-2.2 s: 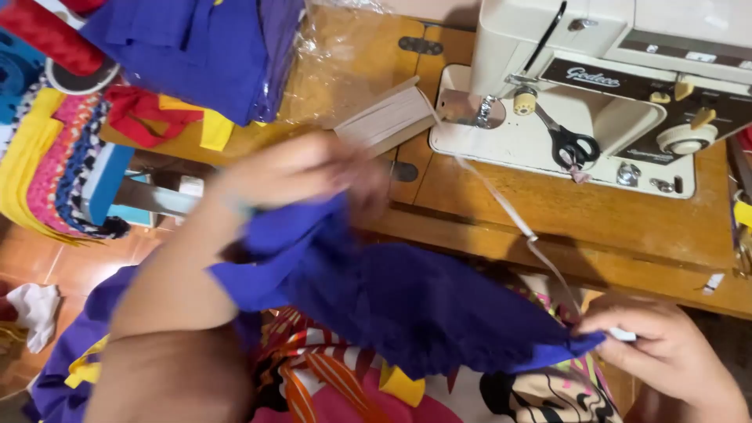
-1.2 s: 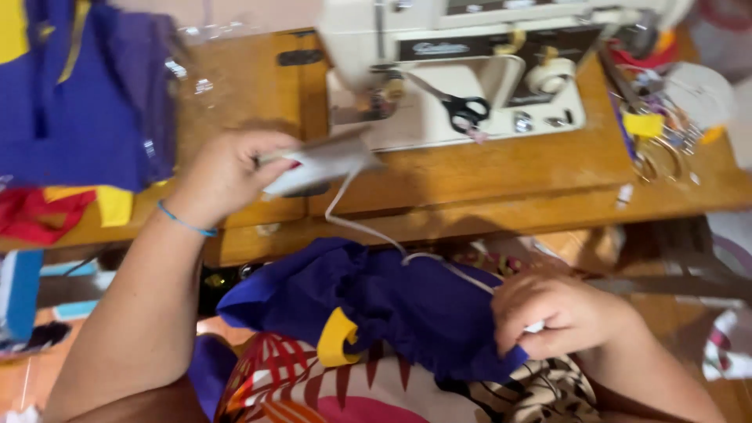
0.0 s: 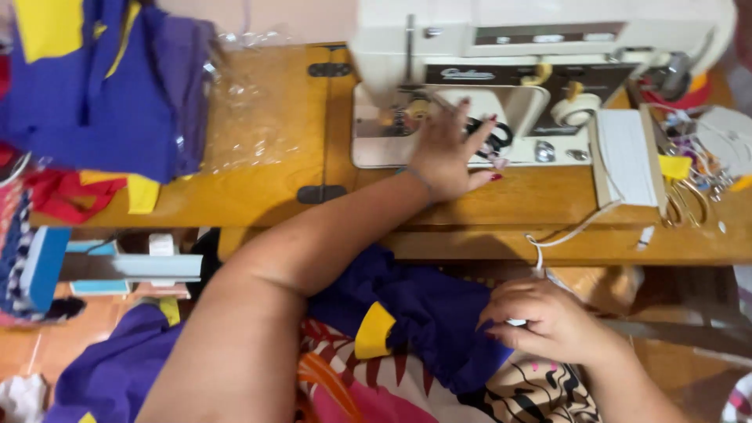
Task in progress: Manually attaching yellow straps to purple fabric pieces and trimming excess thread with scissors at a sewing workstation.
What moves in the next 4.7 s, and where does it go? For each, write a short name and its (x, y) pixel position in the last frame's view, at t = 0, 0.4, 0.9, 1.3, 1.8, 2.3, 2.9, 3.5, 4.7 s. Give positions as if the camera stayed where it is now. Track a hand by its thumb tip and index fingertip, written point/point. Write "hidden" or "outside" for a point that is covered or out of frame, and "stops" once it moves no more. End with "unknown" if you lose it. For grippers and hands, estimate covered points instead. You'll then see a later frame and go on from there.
purple fabric piece with yellow strap: (405, 311) (391, 304) (367, 296) (377, 289) (375, 289) (374, 289) (373, 288) (374, 289) (386, 287)
left hand: (495, 177)/(494, 119) (483, 179)/(494, 133) (399, 149)/(388, 112) (376, 95)/(361, 61) (396, 127)/(391, 132) (405, 122)/(397, 126) (385, 124)/(383, 137) (381, 135)/(403, 120) (389, 103)/(387, 101)
right hand: (485, 331)/(481, 328) (476, 338)/(477, 334) (445, 320)/(452, 319) (453, 313)/(460, 312) (452, 314)/(456, 312) (444, 314)/(452, 312) (444, 315)/(452, 313) (449, 313)/(458, 313) (466, 312)/(471, 311)

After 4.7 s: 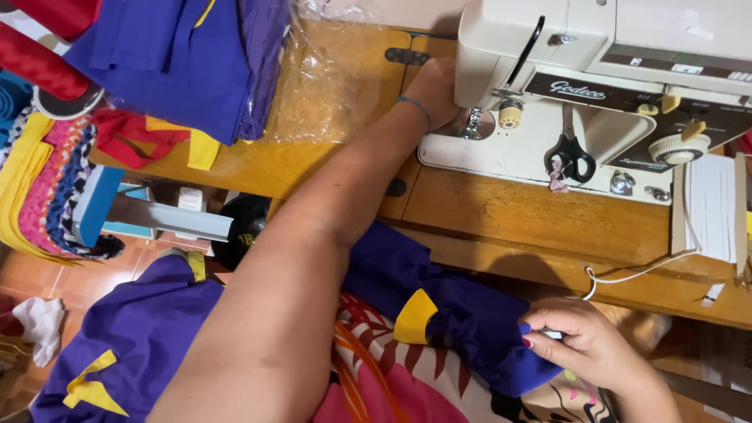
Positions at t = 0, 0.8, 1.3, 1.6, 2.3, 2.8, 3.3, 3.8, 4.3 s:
purple fabric piece with yellow strap: (437, 296) (414, 304) (359, 246) (364, 186) (342, 162) (345, 155) (348, 150) (351, 145) (346, 139)
left hand: (457, 105)/(457, 103) (374, 328)/(407, 289) (298, 218)/(290, 184) (385, 82)/(383, 90) (452, 192)/(460, 147) (454, 186)/(460, 138) (453, 191)/(463, 140) (456, 181)/(465, 131) (449, 181)/(456, 129)
right hand: (523, 339)/(526, 339) (573, 305)/(562, 294) (531, 214)/(544, 236) (472, 137)/(476, 148) (478, 148)/(483, 144) (486, 139)/(490, 132) (486, 143)/(489, 135) (494, 131)/(476, 124) (489, 127)/(476, 123)

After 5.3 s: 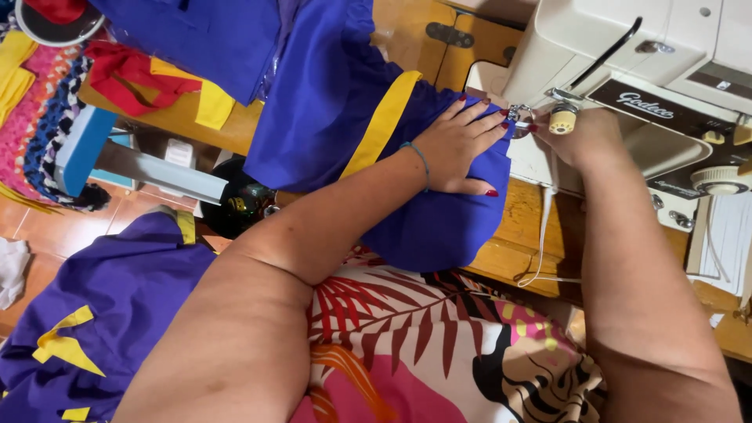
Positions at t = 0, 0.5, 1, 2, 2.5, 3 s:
purple fabric piece with yellow strap: (376, 135) (391, 111) (399, 119) (373, 146) stops
left hand: (492, 193)/(507, 126) (508, 142)/(520, 125) (505, 181)/(516, 120) (489, 198)/(498, 133) stops
right hand: (530, 128)/(552, 128) (394, 257)/(366, 215) outside (584, 110)/(588, 117) (599, 148)/(599, 133) (743, 175)/(748, 196)

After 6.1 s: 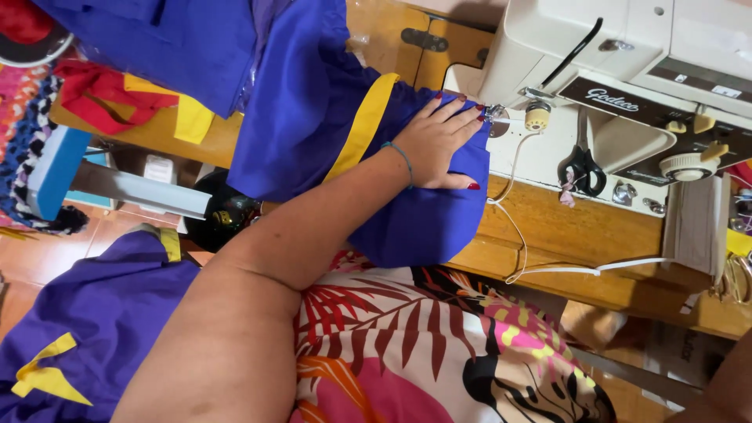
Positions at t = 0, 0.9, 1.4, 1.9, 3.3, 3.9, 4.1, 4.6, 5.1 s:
purple fabric piece with yellow strap: (358, 139) (356, 134) (360, 137) (357, 142) (349, 147) (337, 153) (340, 155) (329, 153) (329, 155)
black-handled scissors: (580, 161) (580, 161) (580, 161) (580, 161) (592, 215) (554, 260) (510, 244) (479, 196) (473, 184)
left hand: (474, 187)/(479, 122) (469, 184)/(475, 120) (468, 183)/(476, 120) (468, 190)/(476, 124) (467, 130)/(452, 101) (451, 150)/(458, 143) (449, 145)/(443, 146) (453, 142)/(451, 145) (454, 140)/(453, 140)

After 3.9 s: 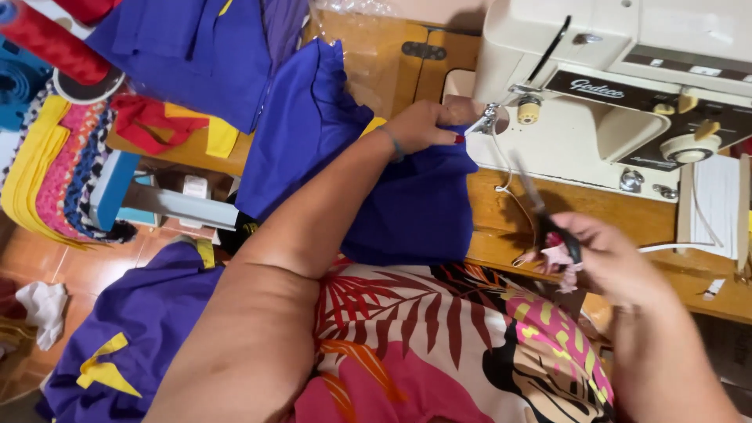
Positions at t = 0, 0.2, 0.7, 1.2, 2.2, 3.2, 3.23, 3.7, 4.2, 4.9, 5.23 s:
black-handled scissors: (546, 226) (495, 210) (465, 169) (459, 158) (460, 155) (488, 196) (490, 198) (465, 209) (469, 207) (476, 212) (475, 211)
left hand: (456, 140)/(463, 133) (454, 135)/(449, 137) (456, 131)/(455, 135) (457, 129)/(456, 130) (454, 134)/(456, 135) (464, 146)/(464, 148) (465, 146)/(466, 147) (484, 136)/(486, 132) (464, 157)/(499, 129) (457, 140)/(474, 122) (449, 139)/(438, 137)
right hand: (555, 245)/(540, 238) (524, 215)/(494, 222) (489, 181)/(481, 184) (474, 174)/(473, 182) (473, 169)/(475, 183) (513, 237)/(496, 230) (514, 236)/(497, 230) (481, 229)/(475, 243) (479, 233)/(477, 245) (484, 248)/(478, 245) (484, 247)/(478, 245)

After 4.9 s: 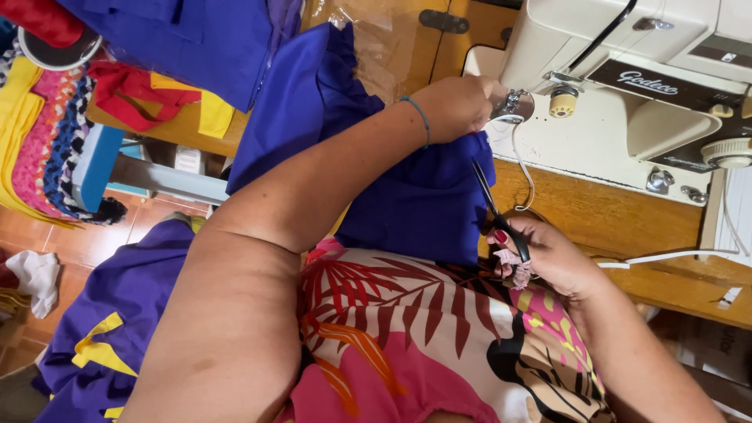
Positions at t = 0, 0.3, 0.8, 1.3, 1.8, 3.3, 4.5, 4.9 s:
purple fabric piece with yellow strap: (370, 182) (370, 182) (370, 182) (368, 189) (360, 159) (363, 165) (368, 196) (364, 206)
black-handled scissors: (499, 221) (500, 219) (502, 219) (562, 220) (558, 173) (523, 222) (597, 154) (605, 160)
left hand: (471, 124)/(490, 105) (462, 124)/(451, 122) (470, 130)/(482, 122) (495, 158)/(495, 153) (499, 144)/(500, 137) (491, 162)/(481, 163) (469, 146)/(436, 139) (460, 205)/(453, 173)
right hand: (495, 246)/(488, 241) (496, 245)/(488, 241) (503, 225)/(492, 243) (519, 240)/(537, 212) (514, 184)/(546, 168) (537, 216)/(503, 232) (603, 185)/(619, 181) (494, 204)/(502, 200)

